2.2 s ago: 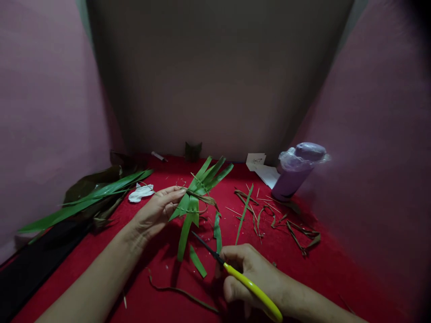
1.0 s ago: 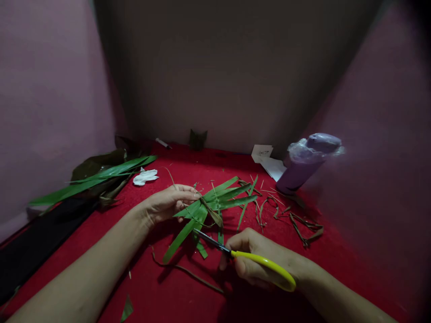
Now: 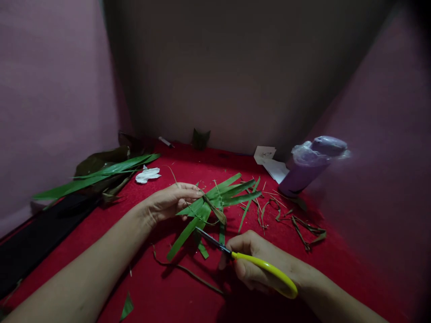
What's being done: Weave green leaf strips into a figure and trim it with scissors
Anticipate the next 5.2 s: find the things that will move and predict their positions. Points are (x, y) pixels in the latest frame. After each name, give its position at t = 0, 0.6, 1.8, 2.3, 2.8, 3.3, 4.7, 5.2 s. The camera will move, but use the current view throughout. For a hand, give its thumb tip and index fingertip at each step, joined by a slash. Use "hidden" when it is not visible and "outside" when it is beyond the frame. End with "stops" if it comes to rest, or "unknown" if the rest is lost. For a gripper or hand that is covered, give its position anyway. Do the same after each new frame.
yellow-handled scissors: (243, 256) (241, 253) (241, 249) stops
woven green leaf figure: (207, 203) (207, 188) (207, 184) stops
left hand: (203, 195)/(205, 197) (201, 185)/(204, 184) (200, 182)/(202, 180) (203, 183)/(204, 181) stops
right hand: (229, 271)/(224, 270) (231, 264)/(228, 268) (226, 257)/(230, 262) (230, 252)/(230, 261) (222, 258)/(230, 260) (223, 258)/(231, 260) (230, 258)/(226, 258) (228, 262)/(233, 260)

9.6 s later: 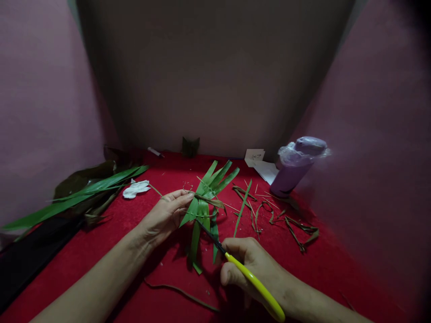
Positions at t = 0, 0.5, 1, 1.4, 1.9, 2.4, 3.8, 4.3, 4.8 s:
yellow-handled scissors: (234, 261) (235, 263) (233, 270) (245, 228) (258, 205) (258, 210) (247, 227) (257, 210) (260, 205)
woven green leaf figure: (201, 198) (202, 198) (199, 197) (196, 193) (194, 221) (198, 238) (205, 253) (213, 222) (216, 209)
left hand: (195, 197)/(196, 194) (196, 197)/(197, 195) (192, 196)/(193, 193) (187, 191)/(191, 190) (187, 208)/(190, 209) (192, 218)/(190, 228) (199, 213)/(209, 226) (179, 186)/(209, 206) (213, 217)/(217, 217)
right hand: (214, 275)/(219, 272) (215, 281)/(224, 276) (223, 290)/(227, 283) (230, 226)/(232, 217) (249, 200)/(247, 196) (252, 202)/(234, 206) (237, 253)/(226, 233) (242, 224)/(237, 208) (242, 217)/(240, 201)

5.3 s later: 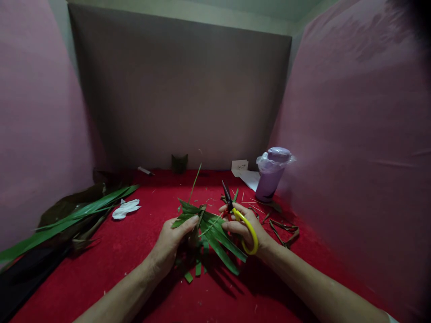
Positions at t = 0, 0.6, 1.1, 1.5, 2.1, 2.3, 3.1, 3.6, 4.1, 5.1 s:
yellow-handled scissors: (238, 214) (233, 221) (211, 249) (214, 249) stops
woven green leaf figure: (201, 223) (162, 198) (151, 194) (162, 200) (162, 199) (164, 199) (168, 201) stops
left hand: (199, 220)/(203, 225) (164, 198)/(160, 201) (152, 195)/(146, 195) (165, 201)/(162, 205) (170, 203)/(165, 204) (171, 202)/(167, 203) (173, 204)/(171, 203) stops
right hand: (222, 225)/(222, 212) (221, 215)/(222, 216) (192, 262)/(201, 255) (197, 252)/(199, 252) (193, 244)/(201, 253) (195, 246)/(201, 254) (198, 244)/(203, 253) (198, 244)/(203, 253) (198, 244)/(202, 253) (199, 247)/(204, 255)

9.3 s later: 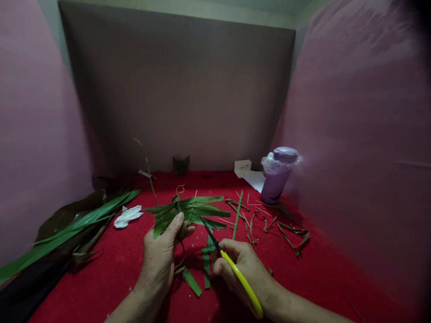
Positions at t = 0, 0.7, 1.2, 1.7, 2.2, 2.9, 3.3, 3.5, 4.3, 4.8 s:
right hand: (211, 264)/(218, 267) (209, 267)/(219, 268) (212, 264)/(216, 267) (215, 263)/(214, 264) (215, 263)/(217, 265) (217, 258)/(219, 264) (217, 257)/(220, 264) (217, 258)/(220, 264) stops

